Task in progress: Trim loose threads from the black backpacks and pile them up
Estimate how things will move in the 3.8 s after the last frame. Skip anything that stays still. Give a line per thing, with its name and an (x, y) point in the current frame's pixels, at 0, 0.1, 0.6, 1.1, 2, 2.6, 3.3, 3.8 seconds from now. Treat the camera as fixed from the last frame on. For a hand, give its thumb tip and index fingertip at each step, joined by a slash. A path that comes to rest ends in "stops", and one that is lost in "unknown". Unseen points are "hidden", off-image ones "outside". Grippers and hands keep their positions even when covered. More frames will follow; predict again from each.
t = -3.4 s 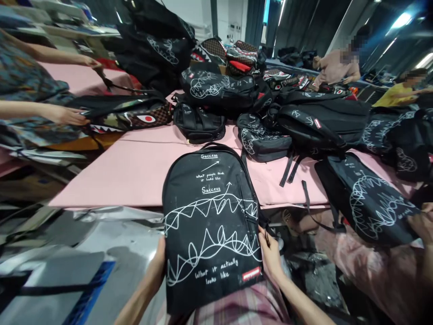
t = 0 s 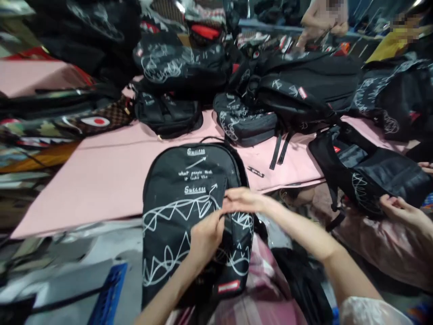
black backpack with white 'Success' print: (196, 221) (197, 213) (203, 209) (200, 215) (201, 227) (202, 226) (201, 225) (215, 217)
small black thread snips: (255, 172) (255, 172) (257, 173) (303, 244) (282, 311) (280, 308) (293, 287) (306, 273)
left hand: (221, 216)/(226, 210) (226, 208)/(229, 203) (232, 234)/(236, 225) (257, 230)/(263, 226) (253, 265)/(250, 268) (249, 262)/(250, 268) (258, 266)/(253, 270) (286, 243)/(279, 246)
right hand: (233, 194)/(234, 187) (249, 176)/(243, 176) (260, 174)/(259, 174) (300, 238)/(295, 236) (273, 288)/(271, 280) (272, 285)/(271, 279) (286, 276)/(282, 270) (292, 265)/(290, 262)

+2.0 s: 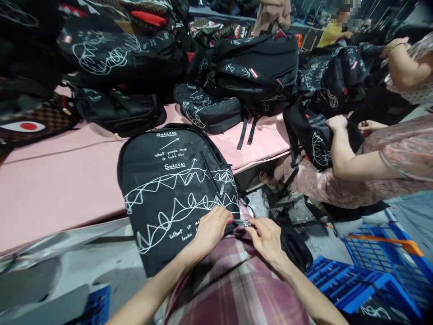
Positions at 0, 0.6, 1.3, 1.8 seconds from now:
black backpack with white 'Success' print: (177, 197) (178, 196) (177, 195) (189, 186)
small black thread snips: (245, 222) (245, 223) (258, 214) (266, 202)
left hand: (230, 216)/(229, 221) (227, 216)/(229, 221) (235, 216)/(232, 222) (255, 195)/(250, 200)
right hand: (248, 226)/(247, 224) (248, 226)/(247, 224) (259, 220)/(258, 218) (263, 210)/(263, 210)

